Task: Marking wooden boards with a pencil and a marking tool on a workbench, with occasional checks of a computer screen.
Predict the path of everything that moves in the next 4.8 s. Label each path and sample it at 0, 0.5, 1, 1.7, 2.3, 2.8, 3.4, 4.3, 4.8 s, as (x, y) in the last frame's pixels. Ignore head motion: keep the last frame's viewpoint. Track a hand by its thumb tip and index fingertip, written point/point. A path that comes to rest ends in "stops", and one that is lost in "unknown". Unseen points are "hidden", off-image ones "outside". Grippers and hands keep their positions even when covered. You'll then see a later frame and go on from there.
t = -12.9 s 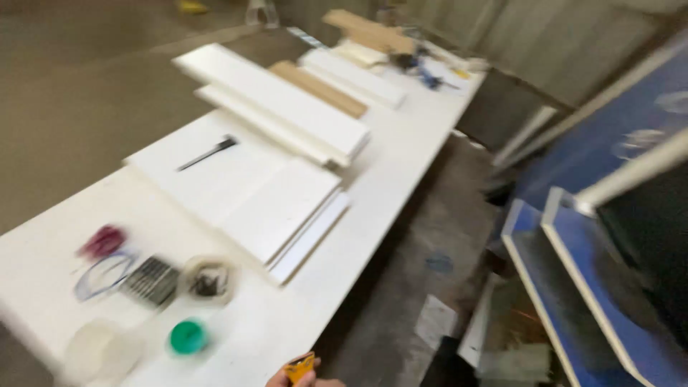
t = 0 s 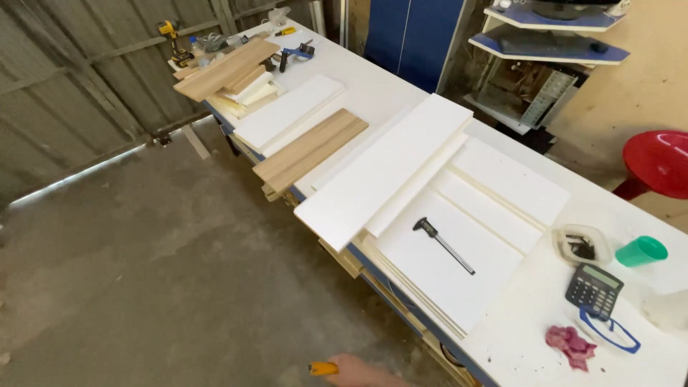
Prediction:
orange scraper tool: (325, 369) (248, 266) (245, 162) (257, 154) (243, 147) (251, 146) (271, 132) (313, 73) (294, 157)
white rectangular board: (288, 111) (288, 111) (288, 111) (285, 123) (283, 118) (285, 121) (291, 129) (291, 129) (304, 151)
right hand: (325, 375)/(327, 378) (239, 271)/(241, 273) (242, 155)/(238, 157) (253, 149)/(254, 153) (244, 142)/(241, 147) (247, 142)/(247, 148) (267, 132)/(274, 133) (311, 68)/(315, 74) (291, 153)/(296, 158)

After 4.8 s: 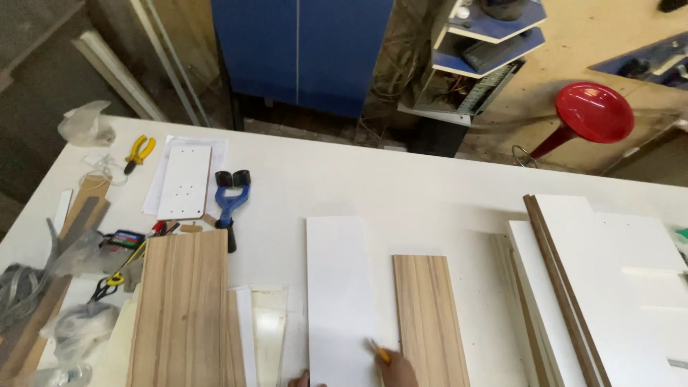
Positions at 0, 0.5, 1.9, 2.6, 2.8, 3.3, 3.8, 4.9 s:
orange scraper tool: (383, 355) (377, 360) outside outside outside outside outside outside
white rectangular board: (339, 309) (328, 314) (328, 384) (327, 354) (326, 357) (330, 366) (330, 365) (334, 353)
right hand: (378, 356)/(379, 350) (374, 363)/(369, 366) outside/(370, 383) outside outside outside outside outside

